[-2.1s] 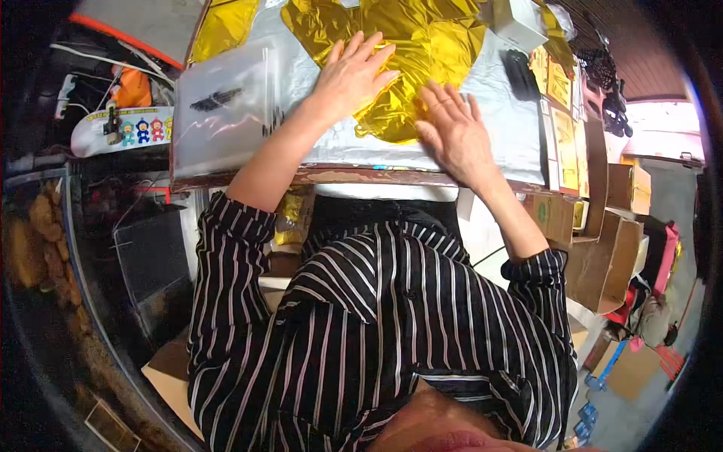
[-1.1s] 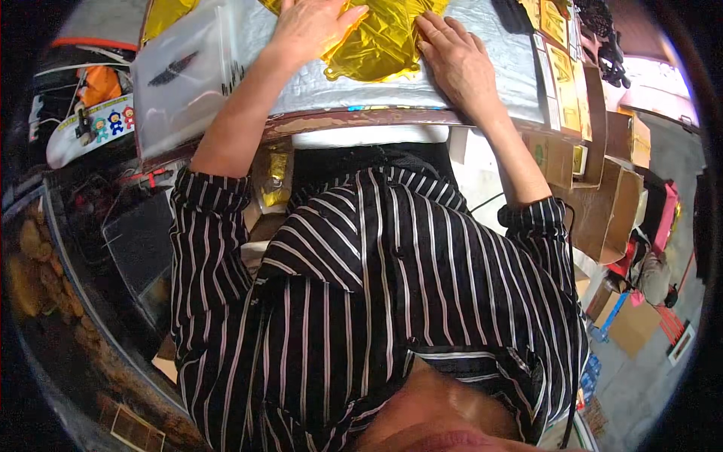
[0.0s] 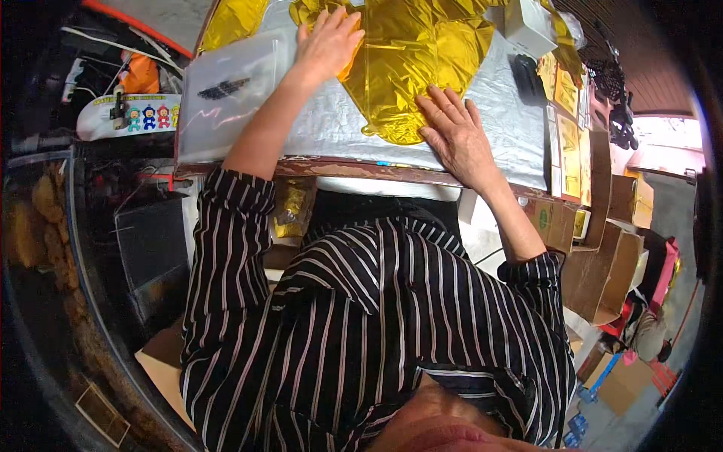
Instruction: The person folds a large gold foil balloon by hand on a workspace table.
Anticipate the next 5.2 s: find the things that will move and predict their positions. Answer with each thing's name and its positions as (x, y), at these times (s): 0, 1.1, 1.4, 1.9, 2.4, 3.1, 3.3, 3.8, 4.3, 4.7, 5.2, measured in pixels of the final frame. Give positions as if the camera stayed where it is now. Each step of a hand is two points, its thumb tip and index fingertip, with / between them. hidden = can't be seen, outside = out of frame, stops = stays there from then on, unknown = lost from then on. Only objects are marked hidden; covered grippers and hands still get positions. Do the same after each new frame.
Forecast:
large gold foil balloon: (404, 56) (409, 58) (417, 62) (472, 14) stops
gold foil balloon with valve tab: (563, 40) (563, 40) (563, 40) (560, 37) (559, 34) outside outside outside outside outside (445, 47)
left hand: (361, 33)/(357, 12) (382, 52)/(377, 24) (422, 40)/(425, 23) (548, 67)/(546, 67) (567, 48)/(561, 39) unknown
right hand: (426, 131)/(422, 98) (421, 129)/(420, 96) (467, 109)/(475, 70) (630, 130)/(627, 116) (616, 89)/(612, 83) (529, 33)/(528, 20) (530, 31)/(528, 19) unknown

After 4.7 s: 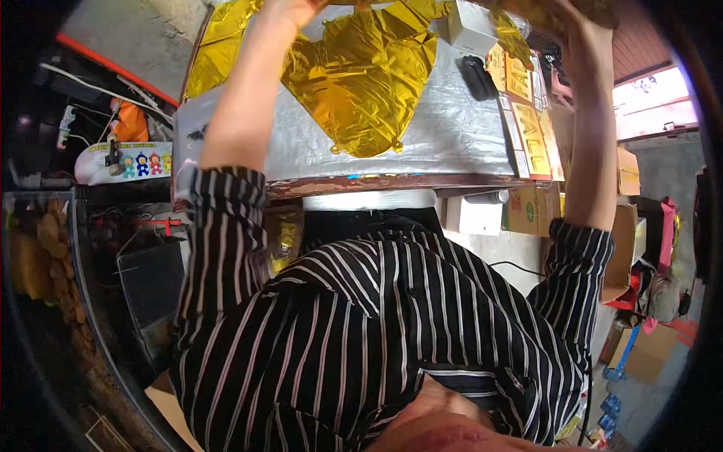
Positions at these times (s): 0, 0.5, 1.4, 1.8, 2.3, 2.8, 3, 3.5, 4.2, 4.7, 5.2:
large gold foil balloon: (361, 79) (361, 79) (361, 79) (361, 79) (361, 79) (361, 79) (361, 79) (361, 79) (361, 79) (361, 79) (316, 67)
gold foil balloon with valve tab: (452, 6) (409, 62) (392, 80) (386, 97) (387, 93) (392, 69) (391, 66) (390, 70) (391, 74) (384, 73) (373, 77)
left hand: outside (369, 10)/outside (340, 35)/(339, 32) (347, 94)/(347, 83) (350, 95)/(350, 83) (363, 82)/(362, 73) (376, 81)/(372, 67) (373, 85)/(366, 70) (373, 69)/(364, 56) (374, 70)/(367, 57) (300, 53)/(280, 53)
right hand: outside (430, 127)/(427, 123) (414, 116)/(417, 119) (416, 112)/(416, 118) (409, 110)/(413, 119) (404, 117)/(411, 127) (402, 116)/(409, 127) (403, 118)/(410, 126) (402, 118)/(409, 127) (390, 71)/(390, 59) (387, 79)/(386, 68)

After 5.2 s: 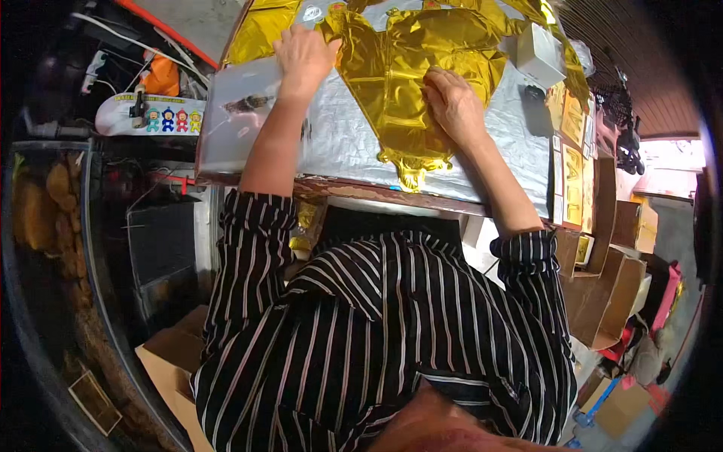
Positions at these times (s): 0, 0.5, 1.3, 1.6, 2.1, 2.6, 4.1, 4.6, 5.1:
gold foil balloon with valve tab: (416, 85) (418, 79) (426, 86) (424, 81) (423, 93) (417, 90) (429, 94) (436, 89) (434, 84)
left hand: (340, 44)/(318, 41) (329, 42)/(317, 43) (390, 34)/(393, 34) (399, 76)/(400, 50) (403, 83)/(402, 53) (408, 104)/(400, 53) (402, 53)/(404, 38) (403, 49)/(402, 35) (436, 55)/(436, 39)
right hand: (430, 88)/(430, 76) (430, 88)/(431, 75) (432, 89)/(434, 77) (430, 88)/(431, 76) (432, 85)/(426, 61) (421, 85)/(422, 70) (390, 181)/(380, 141) (400, 129)/(400, 95) (399, 130)/(398, 93)

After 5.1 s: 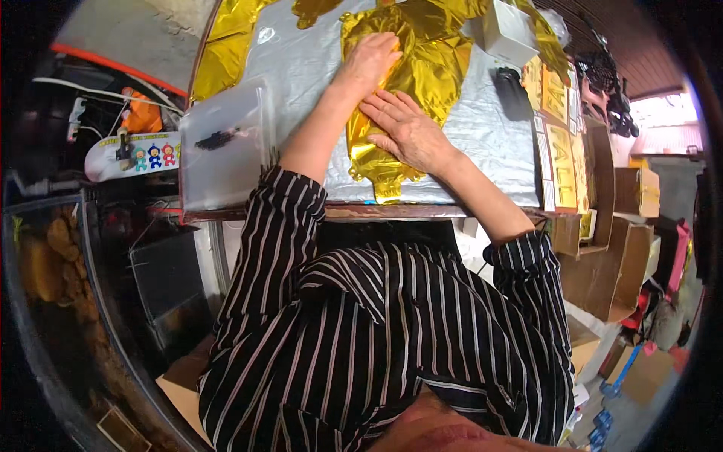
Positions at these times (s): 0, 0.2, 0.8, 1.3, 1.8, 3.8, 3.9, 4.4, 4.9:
gold foil balloon with valve tab: (401, 85) (401, 84) (401, 88) (402, 97) (401, 105) stops
left hand: (400, 54)/(397, 37) (401, 55)/(398, 38) (400, 57)/(396, 38) (400, 57)/(409, 40) (401, 59)/(410, 44) (399, 57)/(398, 34) stops
right hand: (372, 139)/(364, 102) (372, 140)/(363, 102) (376, 170)/(360, 153) (449, 25)/(457, 34) outside (414, 50)/(400, 35) (416, 46)/(404, 33) (420, 22)/(404, 11) (446, 72)/(466, 66)

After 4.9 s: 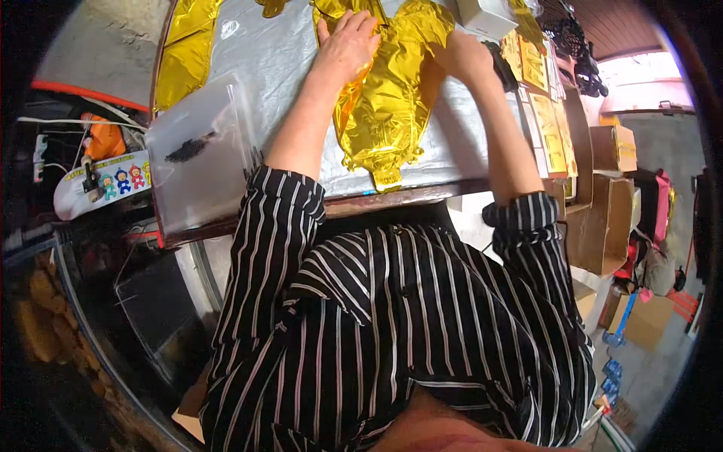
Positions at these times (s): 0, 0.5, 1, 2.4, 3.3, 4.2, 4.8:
gold foil balloon with valve tab: (384, 85) (389, 79) (381, 83) (374, 86) (362, 83) (365, 88) (359, 85)
right hand: (427, 50)/(446, 43) (433, 36)/(446, 37) (432, 48)/(419, 23) (400, 47)/(385, 25) (397, 48)/(383, 23) (423, 129)/(397, 96) (385, 116)/(410, 67)

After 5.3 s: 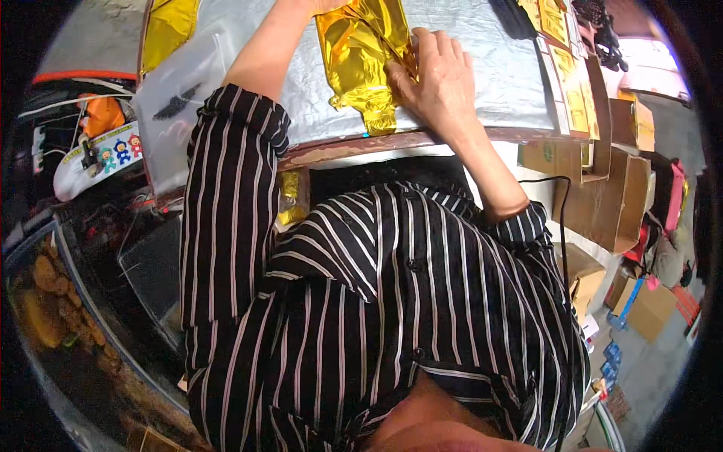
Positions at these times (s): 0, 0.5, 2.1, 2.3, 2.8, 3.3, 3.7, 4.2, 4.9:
gold foil balloon with valve tab: (361, 40) (361, 37) (379, 37) (361, 38) (349, 33) (359, 35) (360, 36) (354, 39) (361, 38)
left hand: outside outside (408, 1)/outside outside stops
right hand: (396, 63)/(416, 34) (391, 52)/(385, 28) (448, 39)/(428, 9) (397, 30)/(375, 6) (428, 82)/(421, 68) outside outside outside outside

